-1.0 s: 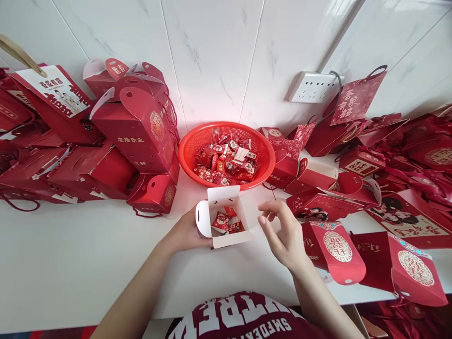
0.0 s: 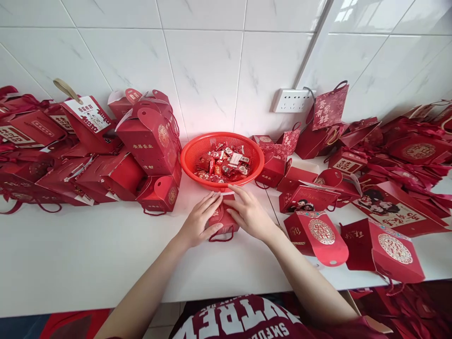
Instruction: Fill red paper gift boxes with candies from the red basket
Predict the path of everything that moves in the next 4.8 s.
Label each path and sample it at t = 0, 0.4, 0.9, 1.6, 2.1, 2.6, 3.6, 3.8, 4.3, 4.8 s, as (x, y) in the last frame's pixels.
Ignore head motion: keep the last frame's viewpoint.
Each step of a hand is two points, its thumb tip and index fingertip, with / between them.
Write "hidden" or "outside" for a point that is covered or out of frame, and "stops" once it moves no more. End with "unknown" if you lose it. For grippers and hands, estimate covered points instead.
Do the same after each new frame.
small red gift box with double-happiness label: (222, 216) (223, 216) (219, 218) (217, 216) (203, 219) (150, 181) (151, 176) stops
red gift box with round gold emblem: hidden hidden hidden hidden (300, 186) (300, 186) (300, 186) (300, 186) (297, 189) (284, 189)
left hand: (220, 223)/(221, 196) (220, 227)/(220, 198) (213, 221)/(215, 196) (209, 215)/(215, 202) (202, 227)/(198, 203) (154, 182)/(146, 168) (173, 194)/(157, 172) (209, 199)/(208, 186) (243, 242)/(252, 225) (240, 241)/(249, 225)
right hand: (230, 210)/(224, 200) (236, 210)/(228, 194) (230, 215)/(222, 206) (227, 215)/(221, 209) (233, 214)/(228, 203) (235, 212)/(230, 203) (250, 215)/(244, 205) (286, 211)/(282, 200) (321, 176)/(321, 171) (297, 183)/(295, 178)

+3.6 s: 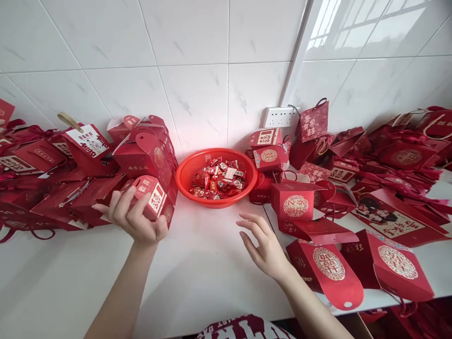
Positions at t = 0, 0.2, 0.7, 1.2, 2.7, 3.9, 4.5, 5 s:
red gift box with round gold emblem: (293, 202) (293, 202) (293, 203) (279, 204) (214, 243) (220, 234) (217, 233) (216, 233)
left hand: (166, 217)/(150, 196) (202, 220)/(200, 207) (241, 264)/(251, 243) (239, 262)/(247, 244) (202, 239)/(190, 251) (209, 234)/(211, 223) (192, 227)/(195, 217) (193, 228)/(196, 218)
right hand: (246, 234)/(239, 224) (280, 229)/(274, 218) (313, 190)/(314, 184) (290, 199)/(288, 193) (224, 241)/(235, 252) (230, 207)/(240, 215) (209, 179)/(211, 175) (207, 180)/(209, 176)

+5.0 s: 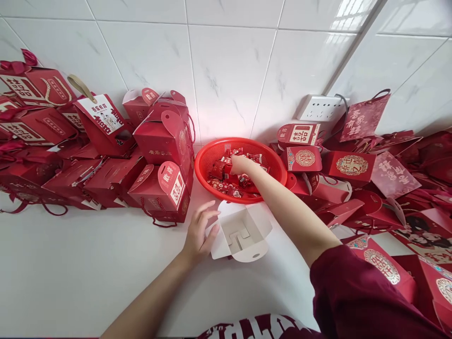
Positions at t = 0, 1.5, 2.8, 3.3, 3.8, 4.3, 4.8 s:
red gift box with round gold emblem: (240, 233) (244, 240) (248, 233) (248, 232) (256, 251) (248, 239) (247, 243)
handful of red wrapped candies: (233, 168) (246, 243) (254, 242) stops
left hand: (216, 225)/(219, 214) (221, 225)/(225, 228) (226, 225)/(232, 225) (225, 225)/(223, 209) (222, 260)/(229, 219) (214, 235)/(230, 207) unknown
right hand: (227, 172)/(230, 167) (242, 232)/(235, 233) (238, 188)/(231, 181) (271, 228)/(262, 210) (295, 268)/(271, 210) (272, 262)/(258, 234) (268, 240)/(266, 230)

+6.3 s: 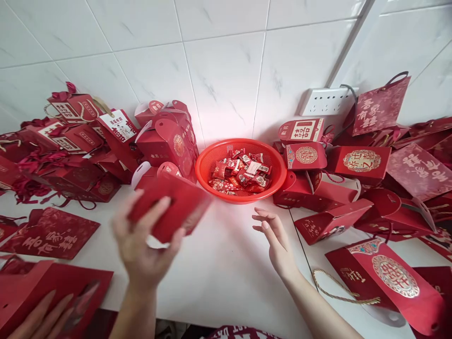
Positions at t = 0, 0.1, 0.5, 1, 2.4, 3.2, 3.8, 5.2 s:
red gift box with round gold emblem: (169, 207) (99, 173) (106, 155) (138, 166) (144, 159) stops
small red gift box with gold emblem and cord handles: (306, 156) (306, 156) (306, 156) (306, 156) (306, 156) (306, 156) (306, 149) (255, 238)
red gift box with cartoon couple: (331, 221) (331, 221) (331, 221) (331, 221) (331, 221) (344, 216) (329, 223) (329, 223)
left hand: (181, 226)/(163, 201) (120, 196)/(63, 164) (91, 151)/(71, 141) (125, 165)/(117, 153) (175, 190)/(158, 175) (242, 203)/(252, 204) (236, 205)/(238, 208) (244, 254)/(248, 258)
right hand: (264, 222)/(257, 215) (263, 223)/(256, 216) (228, 230)/(224, 219) (167, 201)/(157, 192) (319, 162)/(311, 155) (365, 173)/(344, 166) (315, 148)/(320, 144) (283, 233)/(267, 218)

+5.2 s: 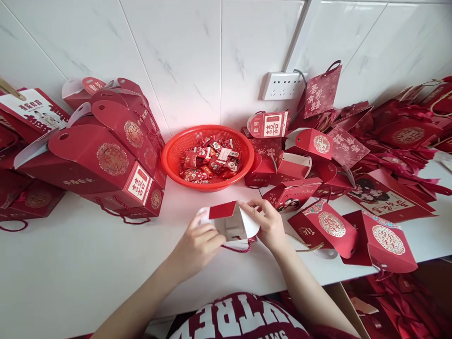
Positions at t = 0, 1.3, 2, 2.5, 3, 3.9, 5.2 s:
small red gift box with gold emblem and cord handles: (230, 223) (213, 214) (213, 224) (216, 221) (220, 218) (217, 218) (221, 220)
left hand: (220, 241)/(224, 244) (217, 233)/(216, 237) (182, 217)/(182, 204) (195, 233)/(202, 235) (185, 238)/(185, 215) (204, 217)/(194, 228) (213, 238)/(207, 230)
right hand: (254, 213)/(239, 203) (230, 224)/(228, 196) (230, 209)/(239, 211) (235, 207)/(242, 219) (240, 205)/(249, 218) (228, 213)/(243, 221) (232, 202)/(238, 212)

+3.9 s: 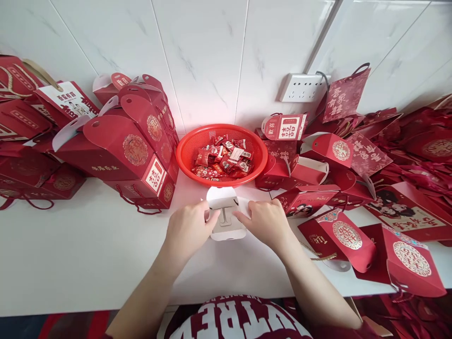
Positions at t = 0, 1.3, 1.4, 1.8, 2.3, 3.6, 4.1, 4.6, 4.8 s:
red wrapped candy: hidden hidden hidden hidden (221, 160) (228, 218) stops
left hand: (215, 212)/(204, 222) (222, 233)/(217, 225) (224, 238)/(215, 224) (219, 228)/(211, 217) (218, 224)/(212, 210) (220, 236)/(217, 211) (215, 155)/(214, 157) (213, 181)/(216, 171) (212, 178)/(215, 172)
right hand: (238, 211)/(252, 220) (242, 201)/(247, 211) (240, 201)/(247, 212) (246, 149)/(245, 155) (218, 164)/(218, 158) (230, 177)/(227, 182) (242, 169)/(240, 174) (232, 172)/(235, 177) (232, 172)/(235, 177)

